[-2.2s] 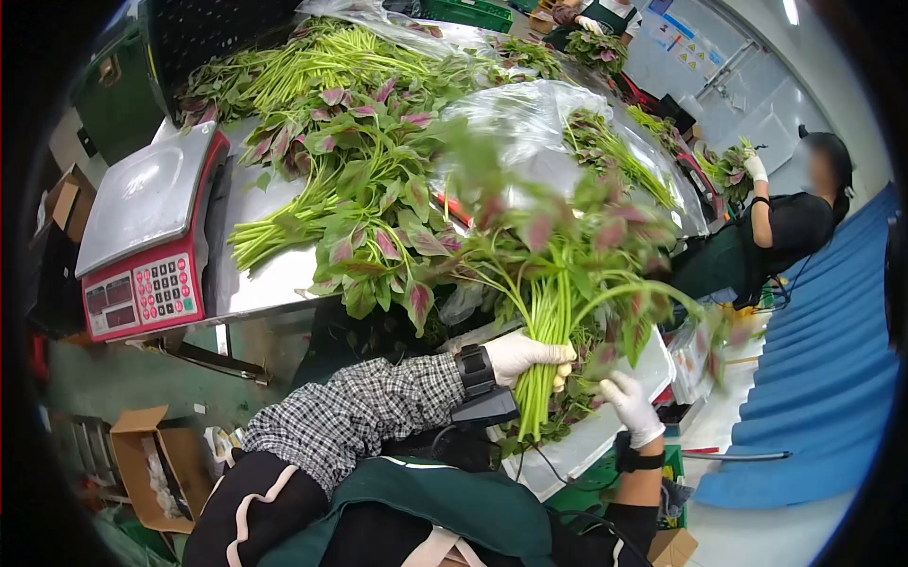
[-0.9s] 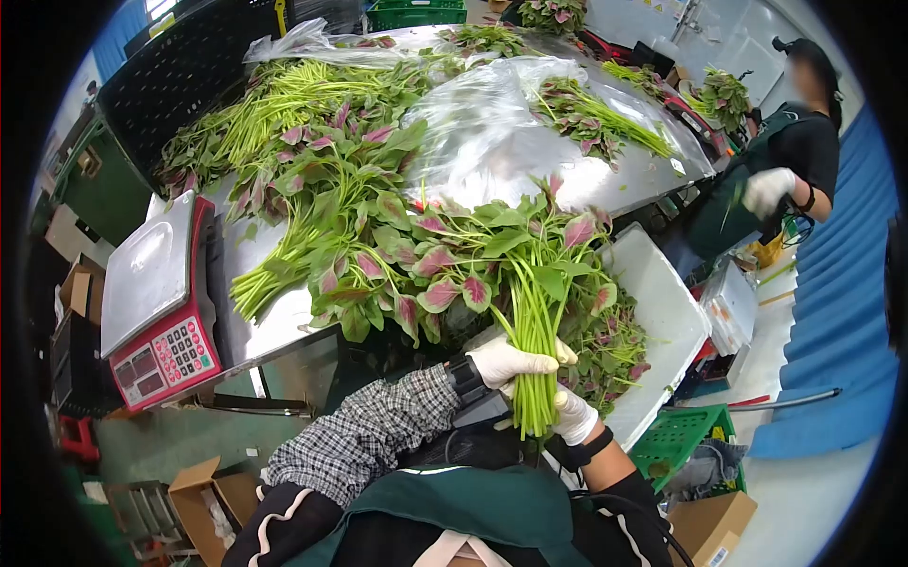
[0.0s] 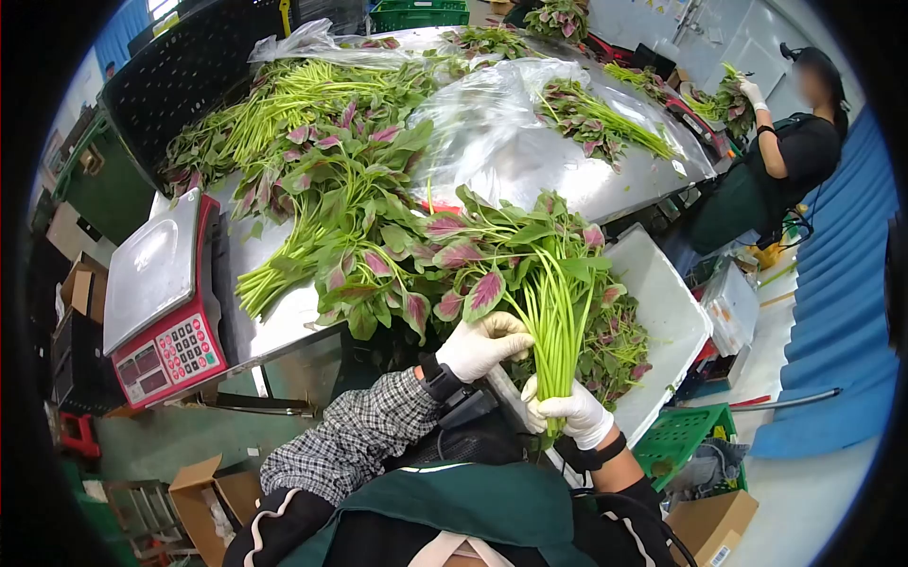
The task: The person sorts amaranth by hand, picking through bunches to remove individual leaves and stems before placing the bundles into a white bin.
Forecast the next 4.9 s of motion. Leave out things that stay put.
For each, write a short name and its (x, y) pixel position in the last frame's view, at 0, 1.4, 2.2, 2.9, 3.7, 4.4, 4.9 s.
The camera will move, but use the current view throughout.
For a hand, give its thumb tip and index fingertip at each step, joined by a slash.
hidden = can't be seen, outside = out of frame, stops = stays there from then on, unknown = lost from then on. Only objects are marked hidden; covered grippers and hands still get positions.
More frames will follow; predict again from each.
bunch of amaranth: (536, 283) (659, 256) (653, 302) (648, 260) (625, 296) (616, 324) (628, 310)
left hand: (527, 340)/(527, 339) (521, 378)/(517, 371) (523, 383)/(522, 377) (524, 387)/(522, 381) (594, 282)/(596, 278) (530, 202)/(540, 209) (625, 313)/(612, 293)
right hand: (541, 408)/(526, 397) (723, 327)/(722, 323) (711, 333)/(708, 322) (729, 325)/(731, 313) (695, 369)/(701, 349) (702, 379)/(709, 365) (693, 381)/(701, 366)

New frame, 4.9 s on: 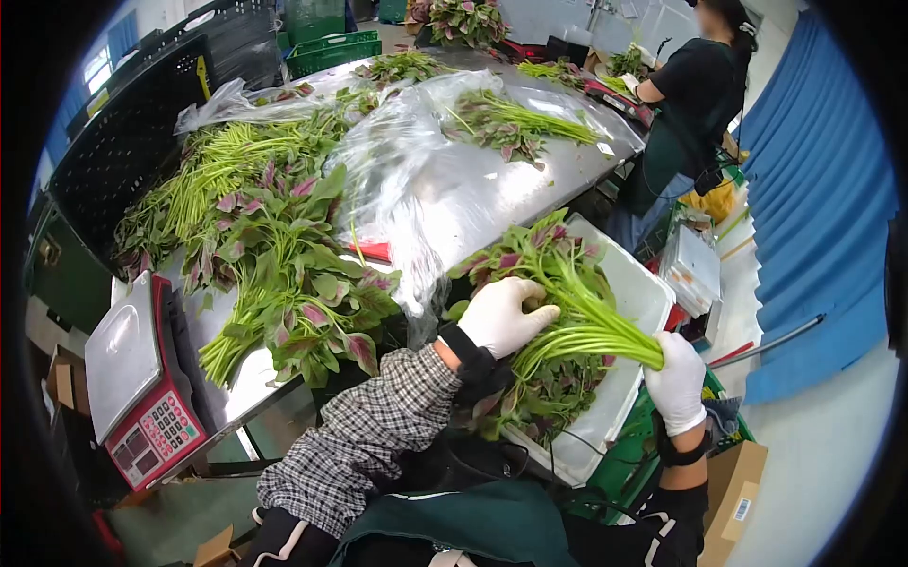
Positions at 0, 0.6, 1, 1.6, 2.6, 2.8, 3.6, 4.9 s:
bunch of amaranth: (565, 305) (561, 320) (624, 287) (560, 286) (557, 315) (558, 309) (552, 321) (568, 319)
left hand: (555, 310)/(541, 294) (526, 281)/(517, 288) (557, 381)/(562, 360) (550, 345)/(547, 350) (556, 338)/(560, 320) (556, 345)/(559, 327) (542, 322)/(548, 308) (511, 294)/(512, 281)
right hand: (650, 357)/(655, 341) (651, 366)/(652, 347) (655, 365)/(661, 349) (569, 400)/(557, 398) (547, 411)/(540, 400) (544, 414)/(537, 401) (540, 417)/(532, 404) (550, 412)/(553, 395)

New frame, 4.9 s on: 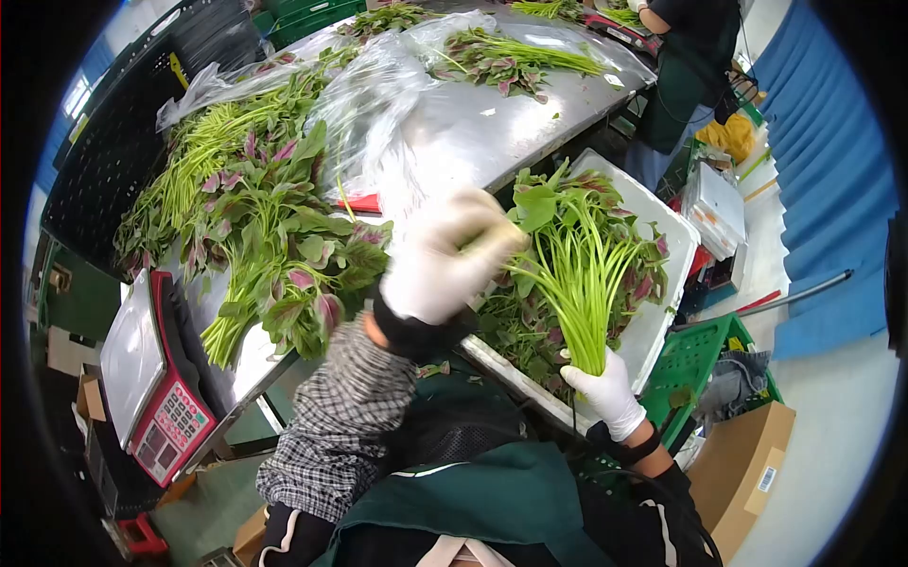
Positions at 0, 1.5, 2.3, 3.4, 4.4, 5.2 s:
left hand: (502, 235)/(502, 220) (567, 280)/(580, 271) (571, 260)/(570, 250) (528, 242)/(522, 231) (515, 244)/(516, 249) (422, 200)/(430, 203)
right hand: (565, 370)/(568, 349) (566, 371)/(569, 348) (559, 380)/(560, 360) (566, 379)/(564, 361) (570, 374)/(565, 358) (596, 375)/(592, 360)

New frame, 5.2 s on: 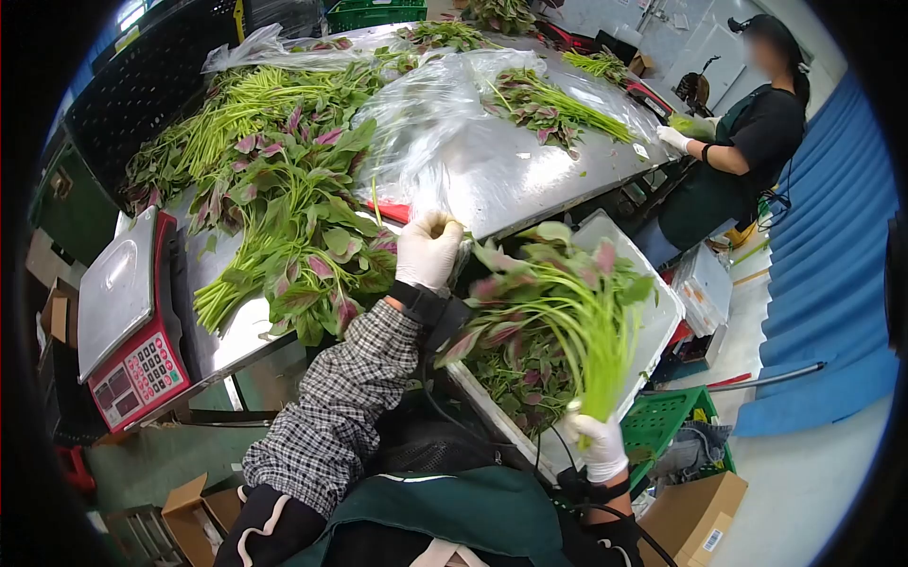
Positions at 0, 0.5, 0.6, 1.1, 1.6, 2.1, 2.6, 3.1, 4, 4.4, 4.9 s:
bunch of amaranth: (570, 309) (645, 275) (614, 287) (567, 273) (685, 202) (482, 205) (483, 210) (476, 207) (474, 212) (476, 233) (470, 253)
left hand: (458, 225)/(464, 230) (497, 395)/(496, 377) (498, 394)/(499, 376) (539, 386)/(542, 362) (532, 373)/(533, 345) (509, 372)/(512, 356) (501, 370)/(505, 359) (498, 371)/(501, 362) (532, 276)/(537, 274) (505, 327)/(508, 324) (499, 350)/(506, 348)
right hand: (578, 417)/(575, 403) (628, 375)/(631, 370) (629, 365)/(629, 358) (558, 381)/(563, 368) (652, 273)/(655, 259) (577, 277)/(577, 279) (579, 275)/(581, 277) (580, 279)/(579, 277) (520, 342)/(535, 317) (542, 282)/(537, 252) (490, 241)/(481, 226)

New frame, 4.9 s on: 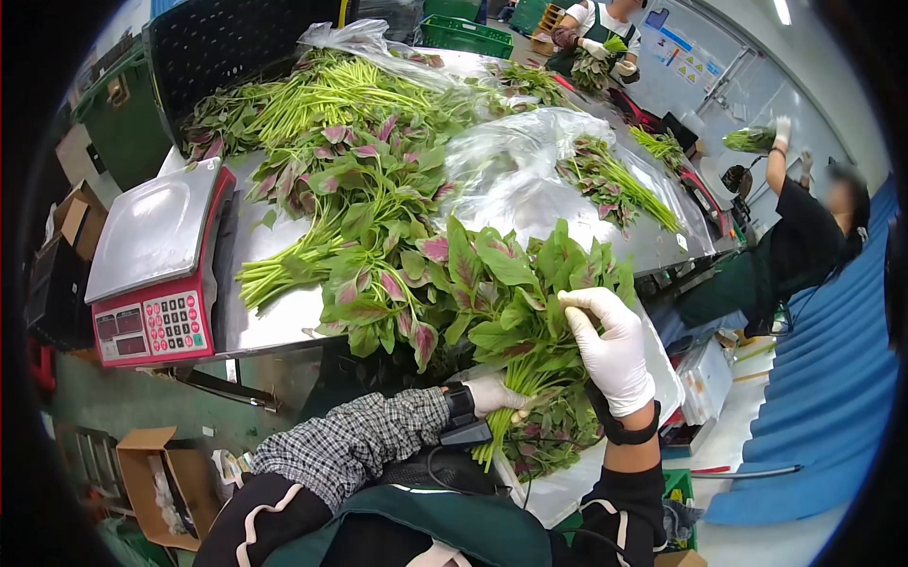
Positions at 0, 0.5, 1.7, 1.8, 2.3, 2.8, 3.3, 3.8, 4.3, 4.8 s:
bunch of amaranth: (528, 309) (530, 319) (526, 319) (526, 318) (529, 331) (525, 332) (516, 330) (526, 328) (503, 348) (504, 347)
left hand: (532, 402)/(537, 401) (534, 407)/(534, 407) (527, 406)/(520, 416) (527, 408)/(520, 418) (527, 409)/(531, 396) (526, 409)/(529, 395) (526, 407)/(530, 394) (529, 393)/(535, 370) (526, 400)/(536, 386) (535, 394)/(544, 381)
right hand: (571, 313)/(569, 298) (572, 341)/(568, 326) (548, 337)/(550, 333) (559, 331)/(559, 327) (592, 348)/(598, 342) (634, 333)/(627, 315) (575, 342)/(574, 333) (624, 370)/(629, 367) (552, 358)/(548, 345) (599, 335)/(603, 330)

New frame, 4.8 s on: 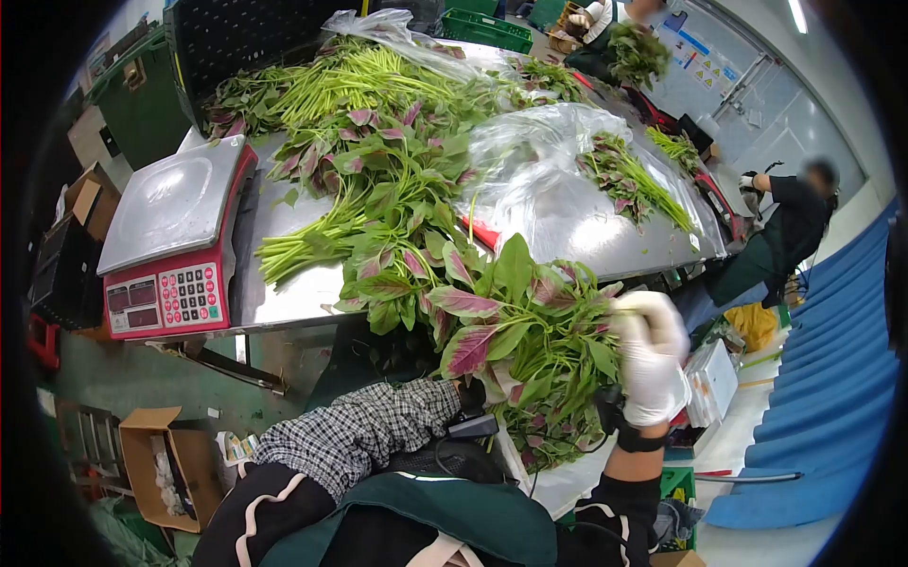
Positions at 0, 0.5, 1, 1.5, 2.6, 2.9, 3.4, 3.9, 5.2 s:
bunch of amaranth: (525, 326) (523, 328) (540, 325) (548, 291) (703, 148) (580, 166) (587, 188) stops
bunch of amaranth: (369, 244) (369, 244) (369, 244) (369, 244) (369, 244) (369, 244) (382, 228) (391, 226) (401, 284)
left hand: (550, 378)/(559, 367) (545, 372)/(557, 364) (542, 376)/(557, 373) (556, 373)/(568, 362) (395, 360)/(403, 335) (304, 303)/(293, 269) (291, 268)/(290, 251) (298, 268)/(294, 257) (401, 401)/(425, 391)
right hand: (618, 316)/(622, 311) (644, 372)/(639, 370) (556, 451)/(562, 440) (531, 431)/(516, 399) (664, 216)/(666, 219) (611, 245)/(617, 239) (612, 235)/(632, 224) (543, 295)/(540, 273) (393, 374)/(390, 374)

